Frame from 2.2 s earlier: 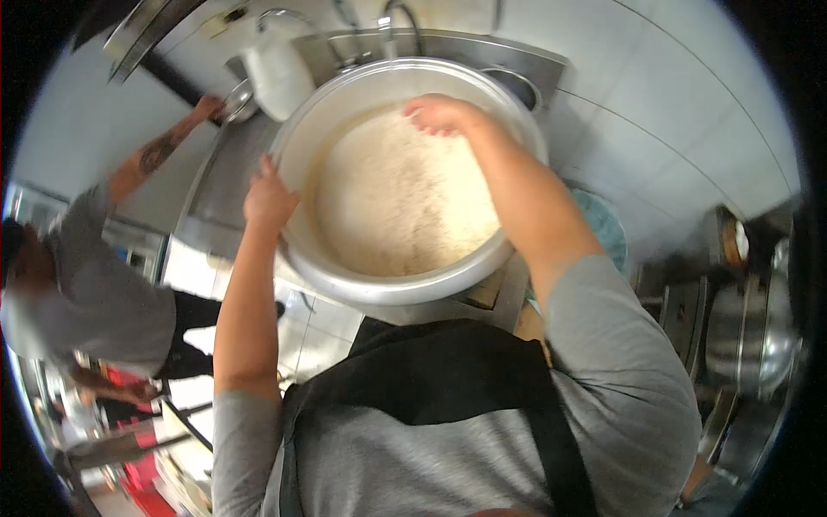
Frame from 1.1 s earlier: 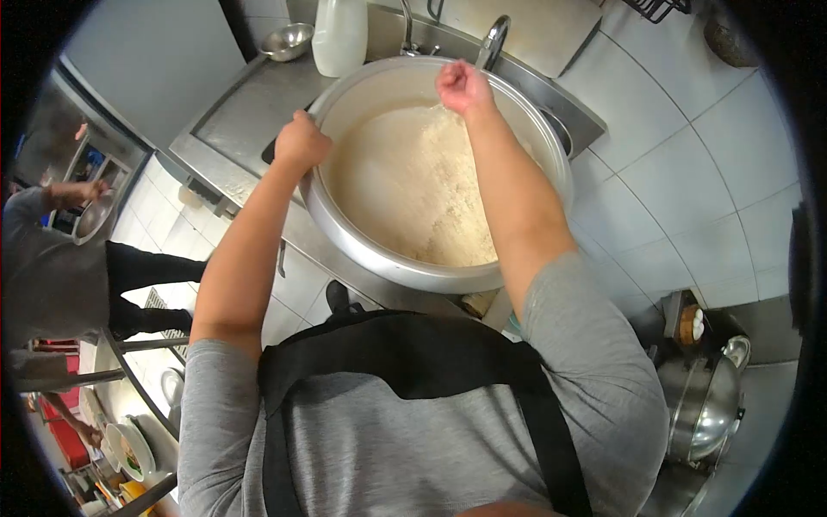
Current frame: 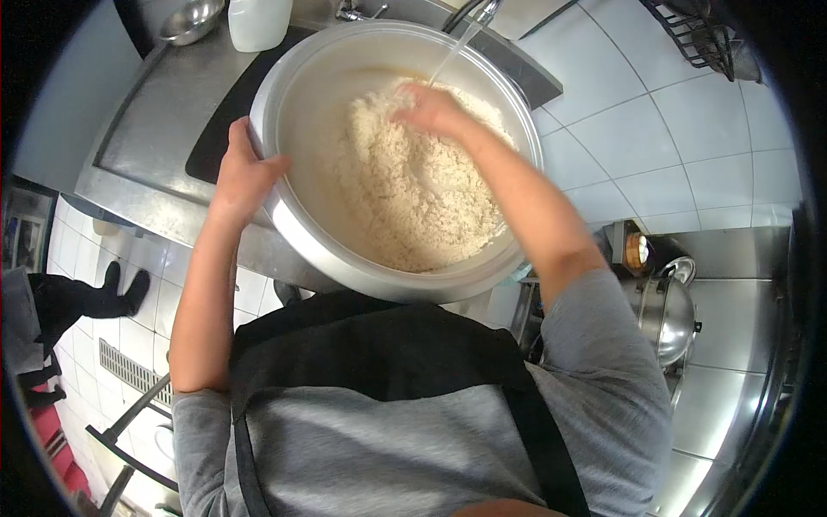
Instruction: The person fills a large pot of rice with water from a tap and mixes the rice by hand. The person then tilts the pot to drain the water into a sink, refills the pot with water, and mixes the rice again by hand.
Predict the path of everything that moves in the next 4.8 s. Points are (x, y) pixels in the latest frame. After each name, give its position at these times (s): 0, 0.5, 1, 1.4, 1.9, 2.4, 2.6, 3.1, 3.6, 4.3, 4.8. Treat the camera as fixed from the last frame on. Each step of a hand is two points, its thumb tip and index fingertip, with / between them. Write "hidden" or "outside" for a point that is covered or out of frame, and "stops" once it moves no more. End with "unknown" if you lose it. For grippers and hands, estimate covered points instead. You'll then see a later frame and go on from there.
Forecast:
right hand: (391, 118)/(403, 89) (440, 186)/(459, 184) (458, 85)/(456, 85) (341, 191)/(334, 146) (419, 156)/(397, 139) (429, 102)/(429, 95) (460, 172)/(476, 150) (412, 64)/(406, 62) (499, 137)/(487, 126) (340, 215)/(321, 193) (386, 70)/(392, 73)

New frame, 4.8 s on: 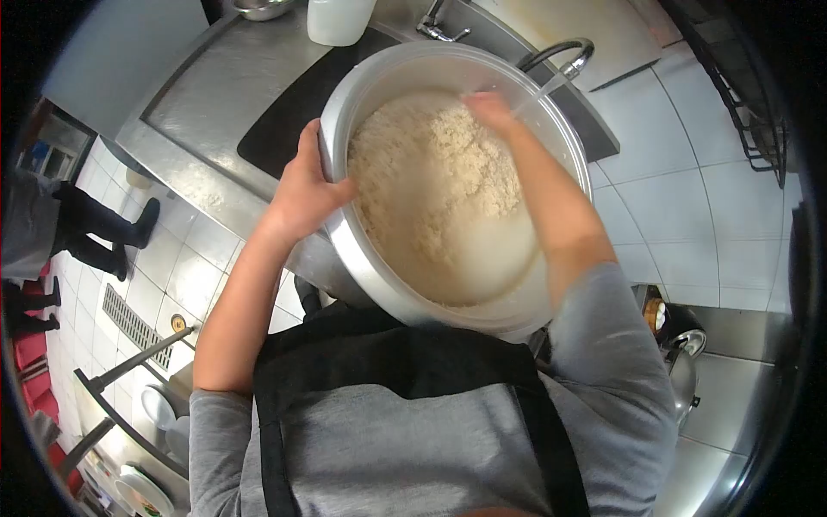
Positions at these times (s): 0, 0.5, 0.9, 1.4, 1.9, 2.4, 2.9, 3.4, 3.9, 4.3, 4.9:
large metal pot of rice: (455, 189) (457, 188) (444, 190) (421, 201) (423, 201) (456, 187) stops
left hand: (351, 180)/(316, 123) (360, 180)/(321, 125) (353, 183)/(311, 132) (350, 189)/(307, 139) (350, 180)/(308, 139) (361, 179)/(319, 124) (357, 196)/(315, 134) (360, 198)/(315, 139) (361, 203)/(314, 144) (362, 206)/(315, 144) (363, 210)/(310, 141)
right hand: (458, 97)/(463, 101) (440, 284)/(418, 249) (484, 298)/(449, 260) (430, 159)/(436, 149) (515, 200)/(508, 216) (478, 132)/(472, 129) (438, 205)/(426, 161) (399, 252)/(392, 229) (487, 173)/(495, 180) (417, 207)/(400, 220) (416, 119)/(432, 111)

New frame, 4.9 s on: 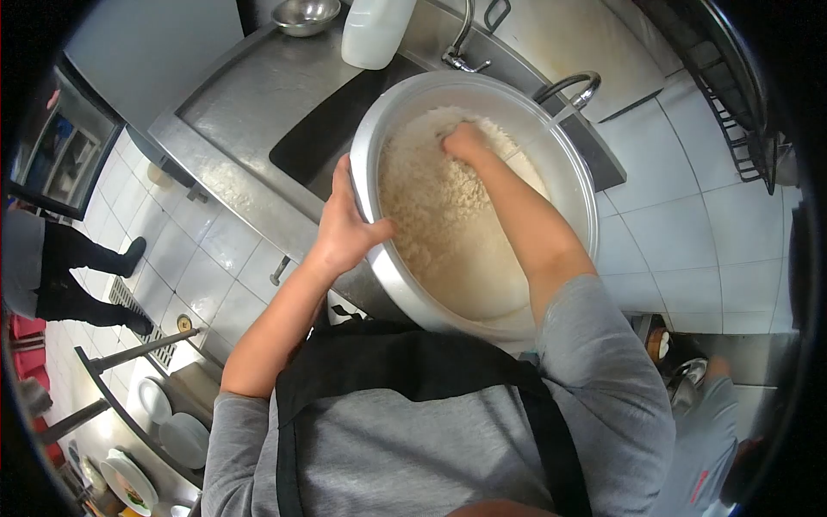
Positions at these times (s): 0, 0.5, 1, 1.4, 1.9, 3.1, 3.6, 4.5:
right hand: (438, 145)/(452, 139) (480, 294)/(469, 260) (427, 179)/(432, 174) (504, 227)/(502, 243) (467, 176)/(452, 169) (404, 234)/(412, 226) (504, 227)/(500, 234) (428, 169)/(431, 150)

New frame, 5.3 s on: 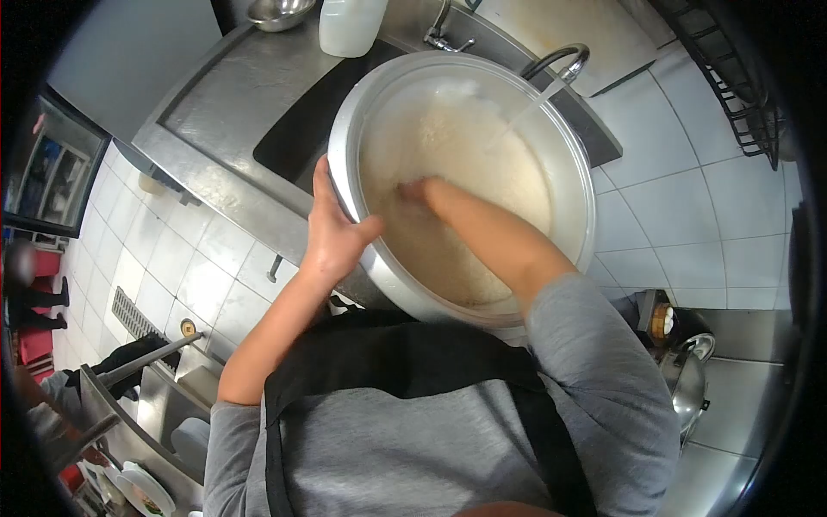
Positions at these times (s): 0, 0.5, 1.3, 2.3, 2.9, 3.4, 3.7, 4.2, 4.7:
right hand: (392, 191)/(399, 188) (495, 212)/(493, 226) (419, 129)/(431, 118) (420, 170)/(424, 167) (466, 230)/(459, 242) (458, 140)/(463, 143) (412, 156)/(419, 138) (462, 274)/(452, 254) (456, 155)/(464, 150)

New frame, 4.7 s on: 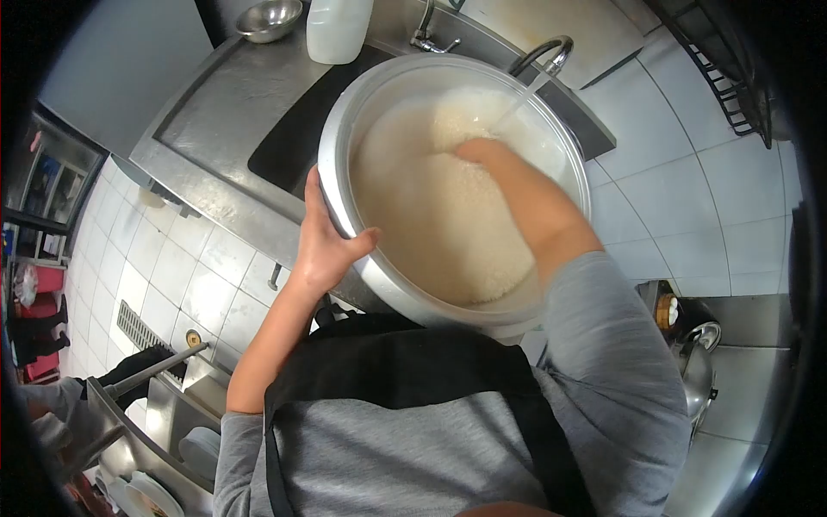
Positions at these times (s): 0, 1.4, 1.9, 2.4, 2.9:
large metal pot of rice: (454, 196) (459, 202) (464, 196) (470, 198) (471, 194)
left hand: (376, 229)/(324, 162) (377, 235)/(326, 167) (374, 231)/(324, 165) (377, 233)/(327, 168) (371, 223)/(331, 177)
right hand: (449, 155)/(457, 150) (461, 222)/(455, 191) (445, 182)/(431, 170) (486, 103)/(481, 98) (564, 154)/(572, 153)

